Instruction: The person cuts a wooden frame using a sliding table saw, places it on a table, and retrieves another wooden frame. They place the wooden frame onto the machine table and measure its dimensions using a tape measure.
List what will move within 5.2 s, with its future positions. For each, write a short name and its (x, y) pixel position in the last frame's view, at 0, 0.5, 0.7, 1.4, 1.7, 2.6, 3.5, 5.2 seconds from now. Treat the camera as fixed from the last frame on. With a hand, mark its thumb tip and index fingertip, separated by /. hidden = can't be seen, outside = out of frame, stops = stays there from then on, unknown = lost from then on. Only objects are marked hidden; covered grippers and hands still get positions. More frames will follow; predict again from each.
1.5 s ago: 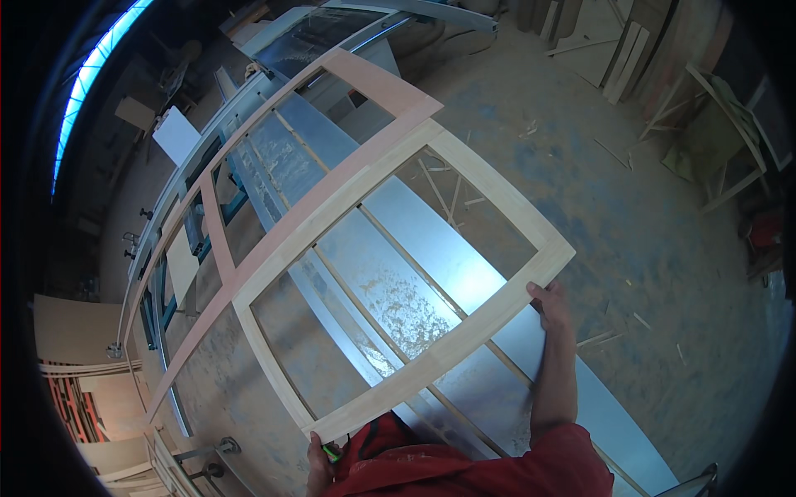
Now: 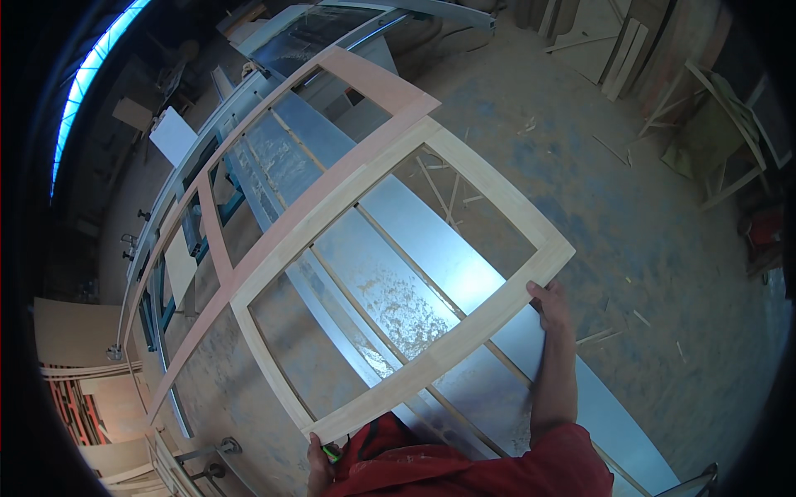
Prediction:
green tape measure: (332, 452) (331, 454) (331, 453) (331, 453) (331, 452) (330, 454) (330, 454) (288, 300)
left hand: (308, 434)/(326, 437) (308, 434)/(326, 437) (308, 434)/(326, 437) (308, 434)/(326, 438) (308, 434)/(326, 437) (308, 433)/(327, 437) (307, 434)/(327, 438) (286, 278)/(290, 285)
right hand: (529, 284)/(527, 275) (529, 285)/(527, 276) (529, 285)/(527, 276) (529, 284)/(527, 276) (529, 285)/(528, 277) (529, 284)/(527, 276) (529, 284)/(528, 276) (551, 331)/(568, 309)

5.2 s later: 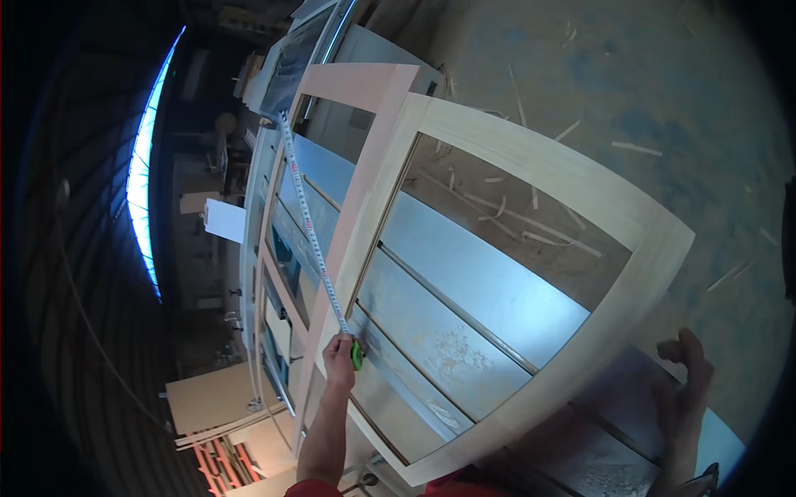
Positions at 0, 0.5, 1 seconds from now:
left hand: (347, 335)/(354, 340) (332, 332)/(338, 336) (330, 337)/(338, 341)

